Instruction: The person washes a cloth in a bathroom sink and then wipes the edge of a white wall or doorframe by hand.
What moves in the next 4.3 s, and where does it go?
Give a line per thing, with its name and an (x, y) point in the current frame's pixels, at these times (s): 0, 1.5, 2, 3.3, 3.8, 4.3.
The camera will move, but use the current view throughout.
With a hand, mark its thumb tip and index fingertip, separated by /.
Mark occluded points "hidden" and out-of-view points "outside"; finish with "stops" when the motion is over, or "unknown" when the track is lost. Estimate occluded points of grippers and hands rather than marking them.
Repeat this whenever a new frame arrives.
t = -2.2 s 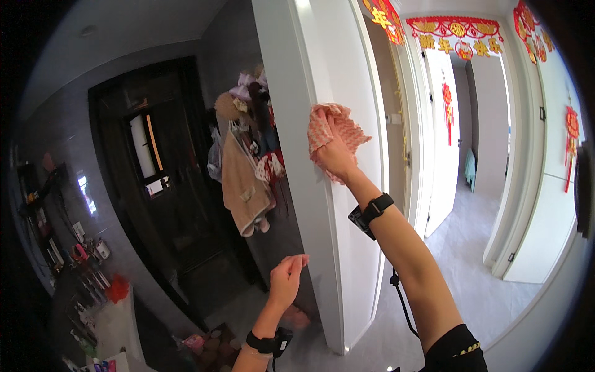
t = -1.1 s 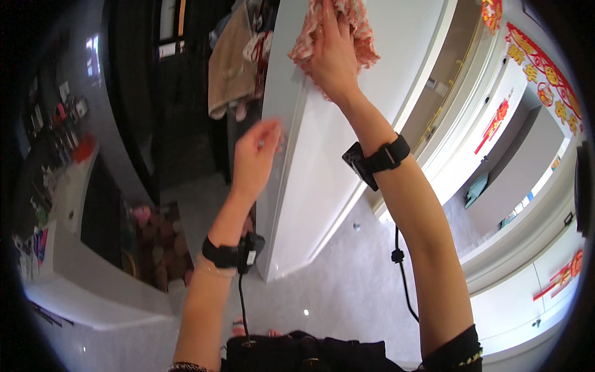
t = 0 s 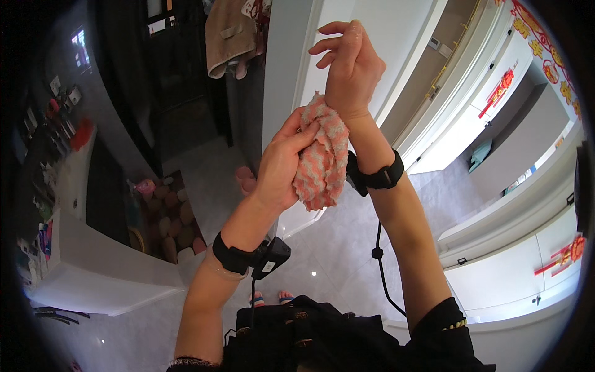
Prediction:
pink and white cleaning cloth: (322, 153) (300, 126) (339, 89) (315, 132) (337, 106) (330, 25)
left hand: (312, 125)/(327, 112) (299, 99)/(304, 102) (344, 104)/(368, 86) (320, 73)/(337, 78) (344, 58)/(350, 61) (305, 41)/(314, 23)
right hand: (352, 28)/(325, 34) (312, 108)/(312, 109) (340, 99)/(338, 82) (332, 102)/(297, 97) (342, 77)/(311, 77) (290, 40)/(307, 13)

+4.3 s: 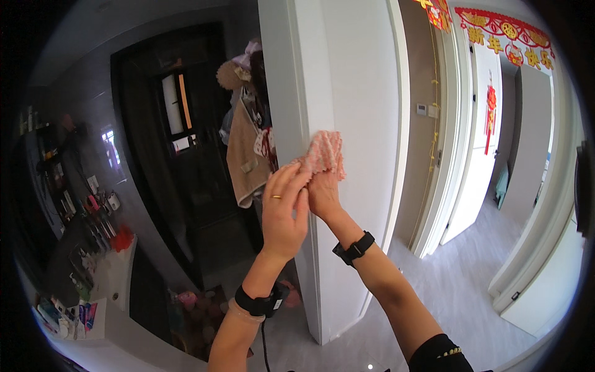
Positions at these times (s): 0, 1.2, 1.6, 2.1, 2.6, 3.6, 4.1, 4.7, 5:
pink and white cleaning cloth: (324, 156) (295, 7) (298, 14) (306, 83) (314, 153) (322, 239) (324, 274) (328, 251) (327, 254)
left hand: (304, 190)/(307, 174) outside (320, 1)/outside (331, 75)/(330, 57) (334, 162)/(337, 142) (328, 260)/(334, 245) (329, 292)/(333, 281) (333, 272)/(339, 259) (334, 275)/(339, 261)

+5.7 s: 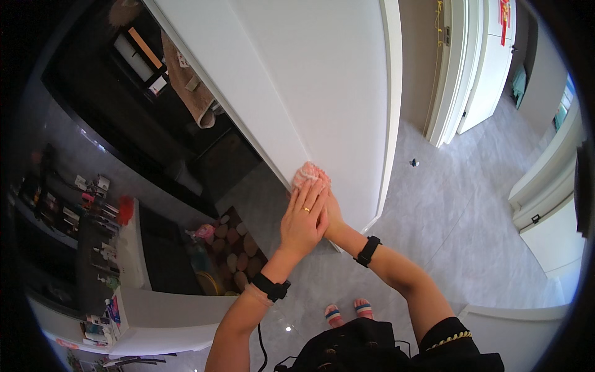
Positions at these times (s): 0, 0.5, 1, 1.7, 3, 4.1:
pink and white cleaning cloth: (310, 180) (306, 180) (307, 172) (309, 181) (306, 175) (209, 21)
left hand: (322, 208)/(325, 188) (325, 206)/(327, 185) (329, 203)/(328, 182) (329, 209)/(327, 188) (314, 203)/(316, 184) (221, 32)/outside

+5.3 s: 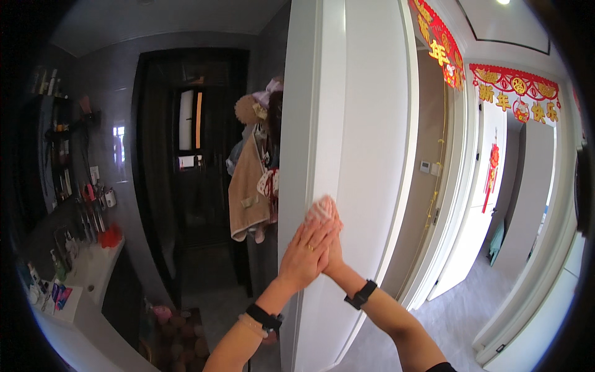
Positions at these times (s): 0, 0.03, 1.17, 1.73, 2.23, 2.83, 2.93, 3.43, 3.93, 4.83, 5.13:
pink and white cleaning cloth: (321, 216) (322, 217) (335, 30) (325, 83) (321, 175) (314, 250) (312, 262) (307, 313) (311, 276) (315, 142) (309, 190)
left hand: (326, 247)/(336, 228) (326, 251)/(335, 232) (344, 21)/(349, 15) (337, 61)/(342, 47) (330, 175)/(338, 155) (315, 281)/(325, 267) (312, 291)/(322, 277) (308, 334)/(316, 321) (316, 300)/(322, 285) (305, 170)/(314, 147) (304, 226)/(315, 208)
right hand: (304, 232)/(314, 205) (304, 235)/(314, 208) (317, 38)/(319, 10) (308, 63)/(313, 33) (303, 161)/(308, 131) (297, 264)/(307, 241) (295, 276)/(303, 253) (294, 322)/(296, 306) (296, 284)/(310, 263) (316, 159)/(314, 128) (305, 200)/(314, 173)

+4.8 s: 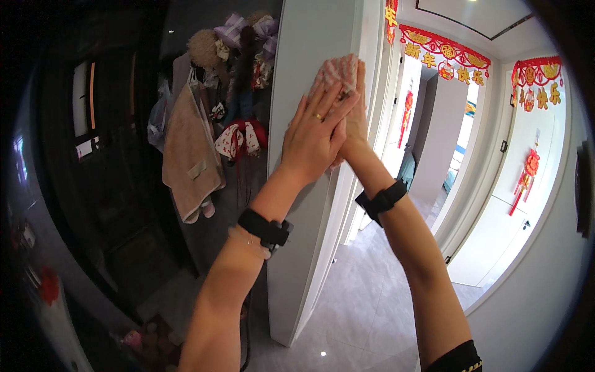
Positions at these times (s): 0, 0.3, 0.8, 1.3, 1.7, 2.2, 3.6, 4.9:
pink and white cleaning cloth: (337, 88) (325, 141) (311, 216) (328, 143) (345, 43) outside (313, 34) outside
left hand: (341, 119)/(358, 95) (328, 181)/(345, 160) (318, 246)/(328, 228) (340, 187)/(346, 157) (357, 64)/(362, 37) outside (315, 66)/(299, 29) outside
right hand: (318, 105)/(321, 72) (309, 153)/(325, 121) (298, 224)/(307, 198) (308, 160)/(316, 127) (327, 64)/(331, 29) (334, 8)/outside (298, 52)/(298, 23) (299, 0)/outside

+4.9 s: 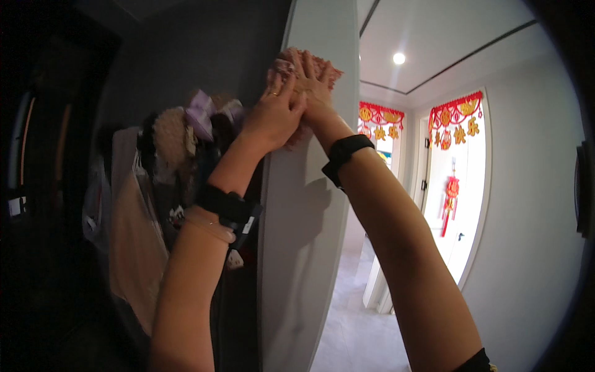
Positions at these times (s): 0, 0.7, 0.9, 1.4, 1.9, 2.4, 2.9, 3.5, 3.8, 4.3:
pink and white cleaning cloth: (302, 84) (273, 202) (276, 190) (292, 91) (309, 42) (320, 54) (295, 116) (323, 198) (315, 251) (300, 324)
left hand: (303, 95)/(289, 75) (275, 246)/(258, 215) (265, 249)/(251, 215) (223, 222)/(220, 190) (232, 202)/(236, 175) (258, 203)/(260, 176) (270, 178)/(276, 162) (350, 206)/(351, 173) (343, 261)/(341, 229) (329, 339)/(315, 319)
right hand: (279, 89)/(279, 65) (249, 217)/(249, 189) (253, 208)/(254, 179) (278, 84)/(285, 63) (297, 43)/(300, 26) (323, 49)/(330, 33) (316, 96)/(321, 83) (311, 188)/(333, 156) (300, 243)/(316, 212) (282, 333)/(292, 307)

